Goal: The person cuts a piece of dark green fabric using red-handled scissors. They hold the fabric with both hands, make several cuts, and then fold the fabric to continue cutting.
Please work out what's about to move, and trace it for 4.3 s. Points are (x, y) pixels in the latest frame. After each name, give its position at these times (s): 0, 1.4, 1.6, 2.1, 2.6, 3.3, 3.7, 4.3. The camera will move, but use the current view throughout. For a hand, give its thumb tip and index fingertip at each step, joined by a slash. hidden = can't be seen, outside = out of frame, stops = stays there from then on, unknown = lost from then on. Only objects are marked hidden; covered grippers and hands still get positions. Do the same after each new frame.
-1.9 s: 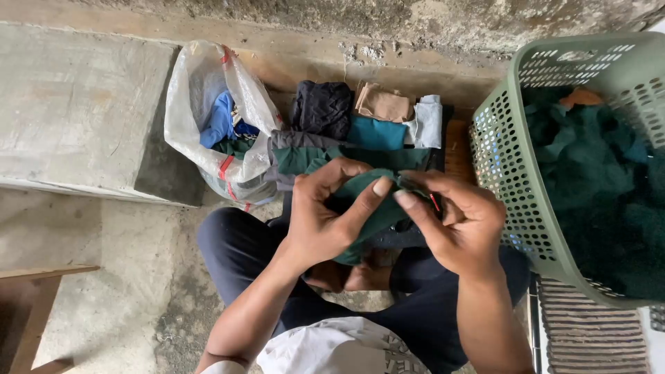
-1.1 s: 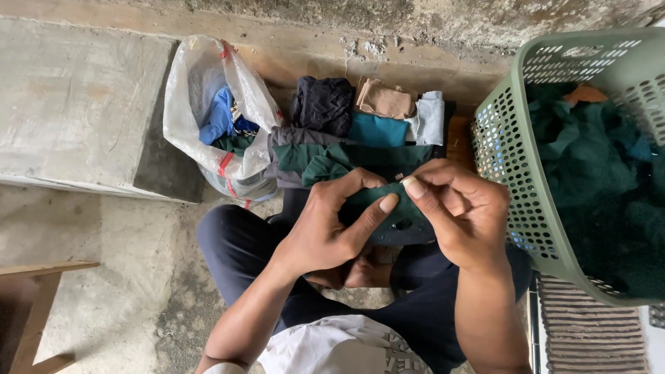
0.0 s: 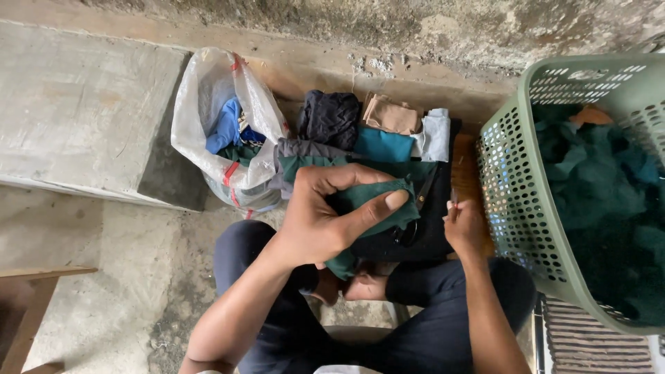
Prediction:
red-handled thread snips: (453, 197) (494, 219) (491, 215) (486, 205) stops
dark green fabric piece: (374, 206) (410, 177) (413, 175) (407, 168) stops
left hand: (401, 196)/(401, 191) (439, 175)/(435, 171) (441, 173)/(436, 169) (434, 167)/(432, 164) (436, 165)/(433, 164) stops
right hand: (452, 207)/(453, 210) (470, 193)/(460, 175) (469, 190)/(461, 174) (460, 181)/(450, 169) (462, 178)/(451, 167) (464, 183)/(455, 170) (465, 181)/(451, 168) (460, 183)/(451, 174)

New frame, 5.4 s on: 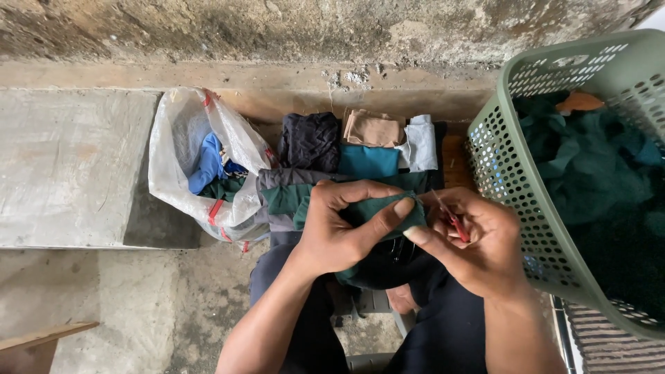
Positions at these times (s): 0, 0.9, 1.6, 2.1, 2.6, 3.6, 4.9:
red-handled thread snips: (453, 220) (482, 190) (432, 190) (363, 172) (354, 187) (485, 126) (457, 157)
dark green fabric piece: (378, 212) (373, 206) (346, 230) (303, 243) (309, 226) (292, 236) (292, 236)
long dark green fabric piece: (405, 181) (405, 181) (405, 181) (405, 181) (405, 181) (410, 166) (380, 173)
left hand: (408, 203)/(410, 204) (341, 152)/(349, 151) (288, 193)/(301, 192) (263, 190)/(269, 193) (282, 173)/(281, 174) (380, 210)/(373, 209) (331, 146)/(308, 128)
right hand: (412, 233)/(419, 206) (430, 194)/(429, 195) (386, 191)/(388, 192) (331, 174)/(333, 181) (337, 194)/(341, 191) (433, 112)/(439, 128) (408, 170)/(401, 172)

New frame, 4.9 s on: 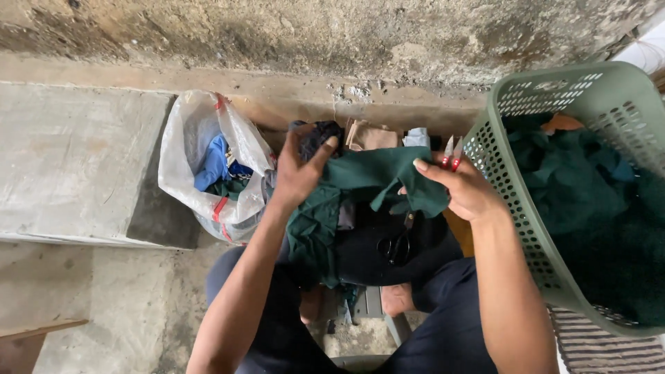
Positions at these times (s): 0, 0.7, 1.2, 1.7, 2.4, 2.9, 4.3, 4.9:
red-handled thread snips: (452, 156) (384, 136) (392, 135) (493, 124) (475, 131) (465, 143) (446, 162) (385, 150)
long dark green fabric piece: (382, 171) (376, 159) (380, 169) (429, 163) (400, 164) (396, 153) (430, 168) (386, 177)
left hand: (341, 143)/(320, 128) (361, 171)/(374, 176) (390, 165)/(392, 160) (382, 225)/(381, 224) (327, 159)/(330, 173) (312, 140)/(303, 129) (335, 173)/(321, 153) (383, 173)/(374, 194)
right hand: (409, 165)/(402, 168) (388, 192)/(385, 177) (390, 181)/(394, 180) (462, 137)/(479, 153) (461, 147)/(479, 165) (459, 155)/(471, 159) (436, 186)/(446, 160) (394, 213)/(398, 212)

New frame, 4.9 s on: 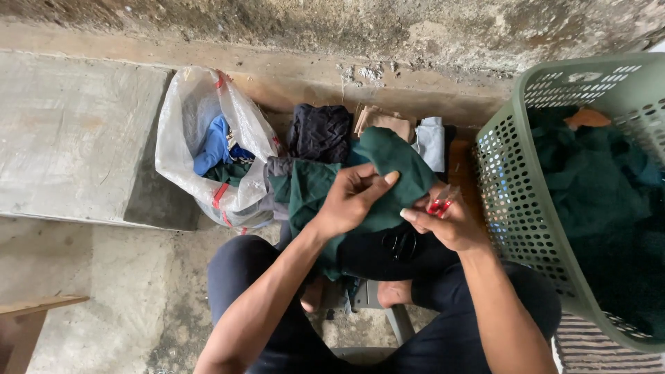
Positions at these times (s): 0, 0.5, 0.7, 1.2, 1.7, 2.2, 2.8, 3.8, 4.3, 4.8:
red-handled thread snips: (441, 204) (485, 183) (502, 177) (534, 170) (487, 160) (418, 191) (396, 193) stops
large black scissors: (403, 239) (403, 239) (403, 239) (403, 239) (403, 239) (403, 239) (413, 215) (414, 240) (431, 247) (418, 248)
long dark green fabric piece: (395, 171) (394, 173) (394, 168) (388, 166) (359, 178) (360, 176) (371, 180) (372, 185) (358, 171) (350, 169)
left hand: (395, 173)/(385, 196) (354, 191)/(371, 160) (326, 183)/(345, 162) (307, 173)/(309, 152) (318, 182)/(326, 148) (343, 176)/(357, 152) (360, 190)/(360, 151) (364, 209)/(365, 143) (351, 192)/(328, 206) (351, 198)/(345, 131)
right hand: (405, 214)/(409, 214) (467, 148)/(442, 160) (469, 150)/(466, 157) (486, 146)/(484, 163) (448, 146)/(448, 150) (404, 186)/(405, 193) (399, 225)/(415, 224) (404, 242)/(411, 244) (454, 289)/(454, 263) (460, 294)/(444, 264)

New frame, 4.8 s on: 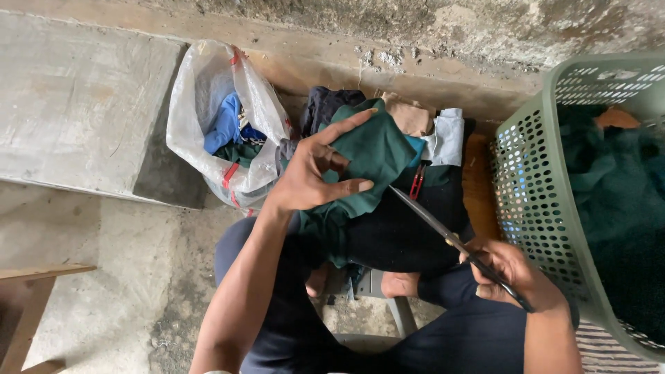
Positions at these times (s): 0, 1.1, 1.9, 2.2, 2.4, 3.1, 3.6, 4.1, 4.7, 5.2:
large black scissors: (456, 244) (444, 240) (444, 243) (444, 243) (443, 243) stops
long dark green fabric piece: (374, 156) (392, 169) stops
left hand: (373, 186)/(372, 115) (390, 209)/(400, 135) (389, 209)/(401, 140) (385, 208)/(396, 140) (385, 209)/(396, 140) (384, 210)/(396, 141) (384, 209)/(395, 141) (389, 208)/(400, 140) stops
right hand: (474, 291)/(459, 260) (456, 291)/(447, 257) (457, 290)/(448, 258) (457, 290)/(447, 258) (457, 291)/(450, 258) (457, 290)/(448, 259) (457, 289)/(448, 257) (452, 286)/(441, 264) (451, 286)/(444, 268) (452, 286)/(449, 274)

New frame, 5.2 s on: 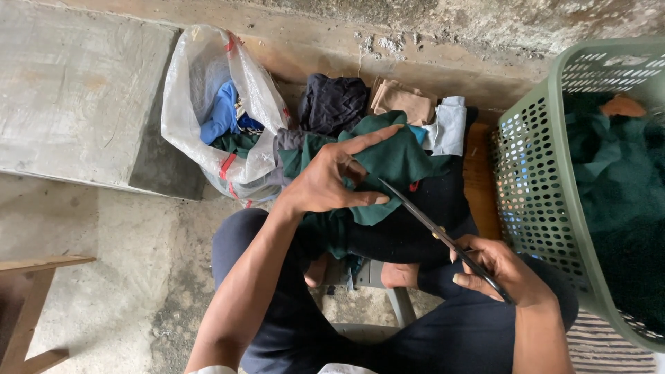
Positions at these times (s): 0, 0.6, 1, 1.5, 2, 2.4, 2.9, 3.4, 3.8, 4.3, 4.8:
right hand: (453, 278)/(449, 265) (451, 281)/(451, 266) (452, 281)/(450, 267) (457, 282)/(452, 267) (454, 282)/(454, 268) (453, 281)/(451, 266) (451, 281)/(450, 266) (450, 281)/(451, 266) (451, 282)/(454, 266) (453, 282)/(453, 267) (462, 290)/(455, 268)

